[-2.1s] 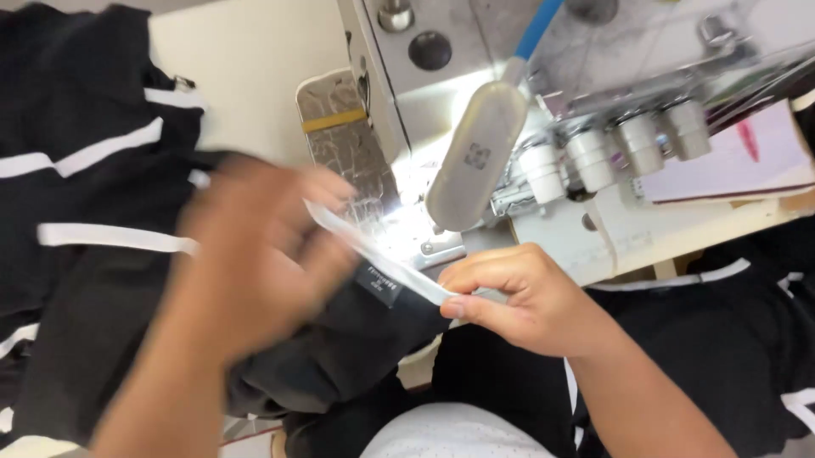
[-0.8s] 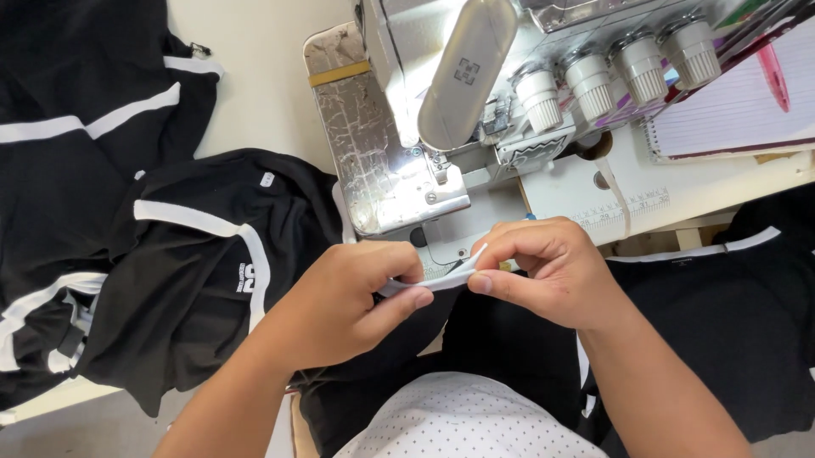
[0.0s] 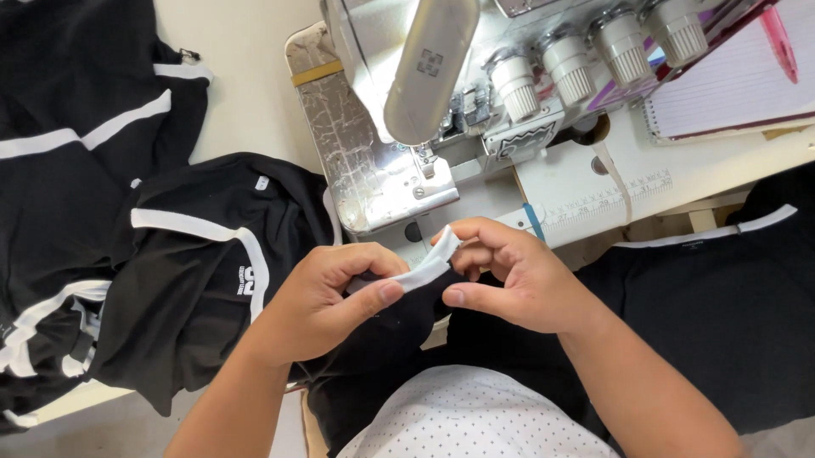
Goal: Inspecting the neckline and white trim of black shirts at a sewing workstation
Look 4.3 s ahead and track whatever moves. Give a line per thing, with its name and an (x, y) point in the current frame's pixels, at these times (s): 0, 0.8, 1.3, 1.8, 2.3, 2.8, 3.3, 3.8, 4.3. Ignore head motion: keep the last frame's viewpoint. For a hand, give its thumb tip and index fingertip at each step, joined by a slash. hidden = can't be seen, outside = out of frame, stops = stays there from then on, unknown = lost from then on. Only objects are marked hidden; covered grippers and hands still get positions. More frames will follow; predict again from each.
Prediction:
black shirt with white trim: (229, 274) (221, 279) (225, 275) (227, 274) (229, 274) (228, 277) (223, 264) (217, 232) (215, 219)
left hand: (398, 285)/(405, 291) (406, 307)/(405, 315) (402, 300)/(405, 303) (392, 283)/(392, 288) (383, 282)/(383, 289) (394, 293)/(393, 300) (417, 278)/(395, 289) (405, 198)/(409, 212) (433, 193)/(404, 214)
right hand: (446, 295)/(437, 241) (444, 335)/(445, 310) (445, 299)/(438, 290) (445, 285)/(448, 285) (455, 261)/(445, 284) (447, 298)/(459, 292) (462, 282)/(490, 256) (468, 219)/(495, 196) (470, 219)/(508, 190)

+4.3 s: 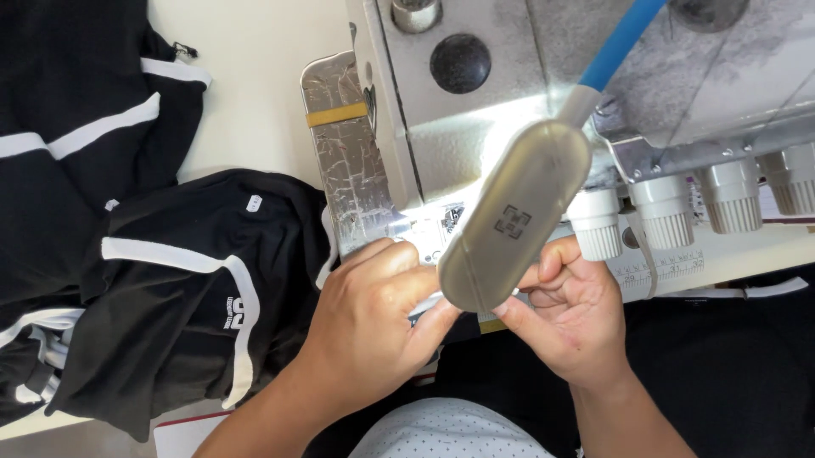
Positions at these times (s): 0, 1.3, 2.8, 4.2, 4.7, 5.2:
black shirt with white trim: (204, 299) (195, 309) (196, 354) (256, 348) (254, 353) (260, 363)
left hand: (463, 291)/(426, 309) (435, 247)/(410, 264) (422, 233)/(396, 230) (412, 436)/(385, 375) (356, 409)/(347, 396) outside
right hand: (496, 305)/(543, 282) (481, 262)/(516, 222) (480, 233)/(525, 237) outside/(423, 395) (429, 316)/(451, 314) (460, 369)/(454, 360)

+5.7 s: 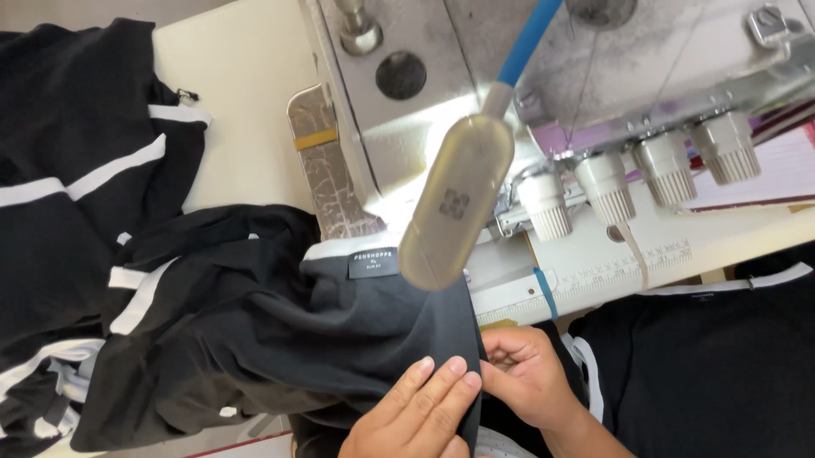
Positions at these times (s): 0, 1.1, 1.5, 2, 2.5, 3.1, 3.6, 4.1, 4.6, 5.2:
black shirt with white trim: (280, 324) (242, 319) (283, 287) (280, 299) (292, 311) (295, 289) (291, 281) (289, 291) (279, 290) (250, 275)
left hand: (459, 435)/(460, 401) (113, 252)/(98, 219) (419, 358)/(408, 351) (340, 369)/(335, 364) outside (522, 453)/(475, 426) (467, 375)/(474, 352) (472, 382)/(477, 362) (483, 370)/(470, 358) (432, 327)/(437, 318)
right hand: (465, 362)/(460, 360) (439, 326)/(431, 309) (435, 337)/(434, 319) (440, 338)/(439, 314) (466, 379)/(466, 374) (472, 344)/(465, 344) (474, 338)/(464, 321) (494, 356)/(473, 335) (488, 356)/(490, 339) (465, 327)/(470, 310)

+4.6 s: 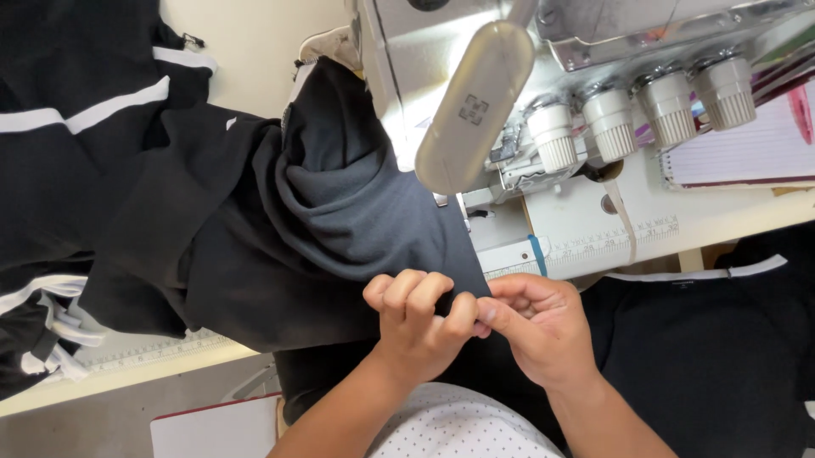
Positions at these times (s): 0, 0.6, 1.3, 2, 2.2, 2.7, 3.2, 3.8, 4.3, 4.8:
black shirt with white trim: (280, 229) (252, 219) (225, 204) (261, 285) (230, 288) (332, 407) (405, 415) outside (606, 289) outside
left hand: (476, 315)/(465, 305) (430, 270)/(435, 264) (365, 147)/(384, 134) (391, 450)/(400, 433) (337, 319)/(355, 265) (332, 437)/(305, 447) outside outside (489, 430)/(574, 324) outside
right hand: (481, 309)/(483, 294) (459, 283)/(465, 269) (476, 245)/(491, 246) (367, 299)/(368, 289) (379, 342)/(368, 304) (486, 397)/(493, 379) (497, 313)/(501, 307) outside outside unknown

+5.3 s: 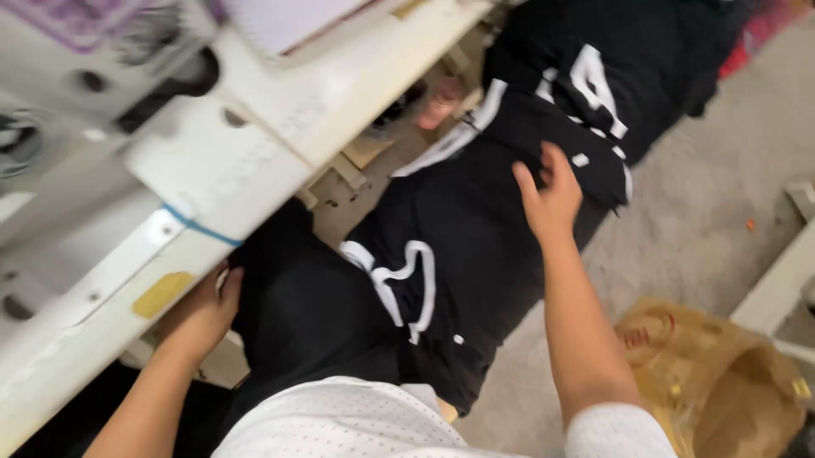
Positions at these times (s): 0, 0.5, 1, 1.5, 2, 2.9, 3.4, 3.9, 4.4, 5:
left hand: (245, 270)/(222, 245) (41, 410)/(29, 396) outside outside unknown
right hand: (520, 167)/(549, 146) (417, 230)/(419, 221) (339, 269)/(342, 253) (323, 289)/(320, 267) outside unknown

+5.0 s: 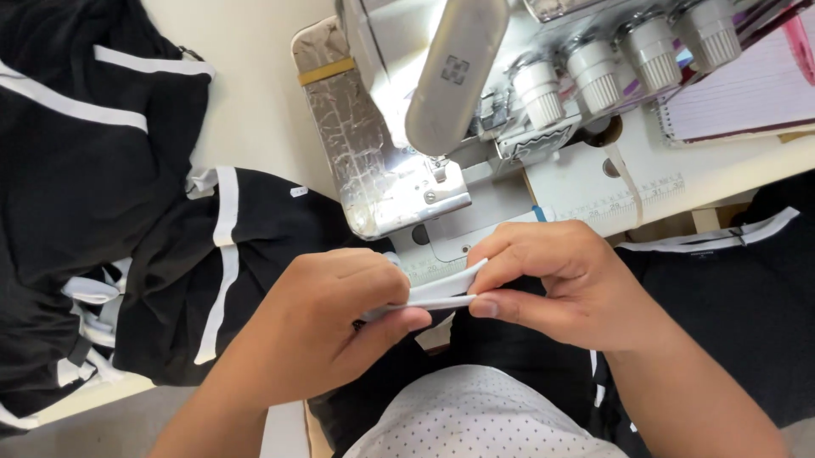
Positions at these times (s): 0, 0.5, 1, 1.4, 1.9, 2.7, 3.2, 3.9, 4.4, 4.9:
black shirt with white trim: (229, 274) (241, 274) (238, 285) (237, 288) (235, 278) (227, 242) (232, 271) (239, 299) (247, 301) (317, 293)
left hand: (424, 311)/(387, 322) (427, 296)/(418, 310) (443, 295)/(431, 305) (446, 289)/(418, 314) (426, 272)/(416, 287) (412, 192)/(406, 203) (404, 169)/(389, 178) (397, 172)/(383, 177) (393, 170)/(375, 174) (148, 333)/(150, 327)
right hand: (472, 305)/(471, 304) (486, 290)/(498, 296) (483, 288)/(482, 287) (485, 268)/(491, 275) (483, 273)/(496, 279) (483, 201)/(516, 188) (478, 164)/(520, 165) (468, 158)/(506, 164) (465, 157)/(510, 160) (457, 254)/(491, 265)

